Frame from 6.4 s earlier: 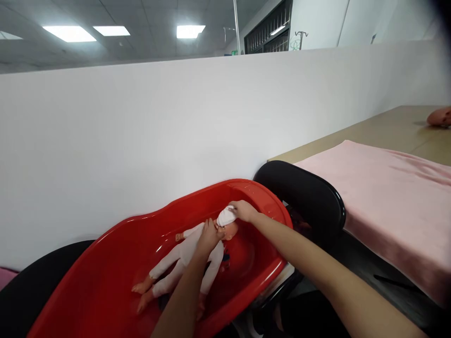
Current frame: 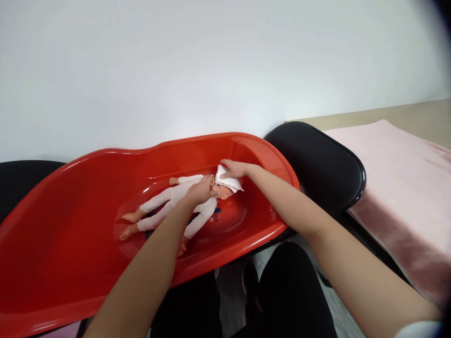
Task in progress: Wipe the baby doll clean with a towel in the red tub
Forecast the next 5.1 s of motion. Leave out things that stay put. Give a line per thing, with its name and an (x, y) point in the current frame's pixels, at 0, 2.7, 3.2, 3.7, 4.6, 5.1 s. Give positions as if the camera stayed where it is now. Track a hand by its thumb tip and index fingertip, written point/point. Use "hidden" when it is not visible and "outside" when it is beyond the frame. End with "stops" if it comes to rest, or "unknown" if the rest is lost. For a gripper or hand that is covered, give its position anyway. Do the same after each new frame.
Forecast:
small white towel: (228, 180) (220, 213) (208, 199) (195, 185) (199, 186) (201, 188)
left hand: (218, 192)/(218, 182) (214, 193)/(205, 184) unknown

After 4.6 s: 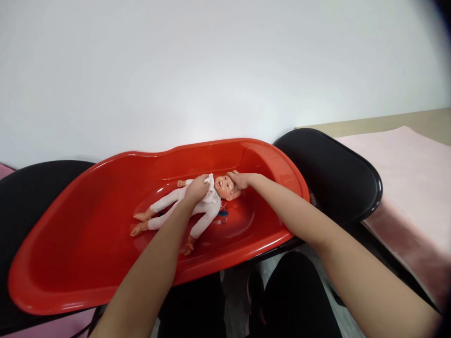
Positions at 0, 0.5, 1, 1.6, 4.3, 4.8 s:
small white towel: (208, 189) (210, 190) (213, 192) (213, 197) hidden (212, 196)

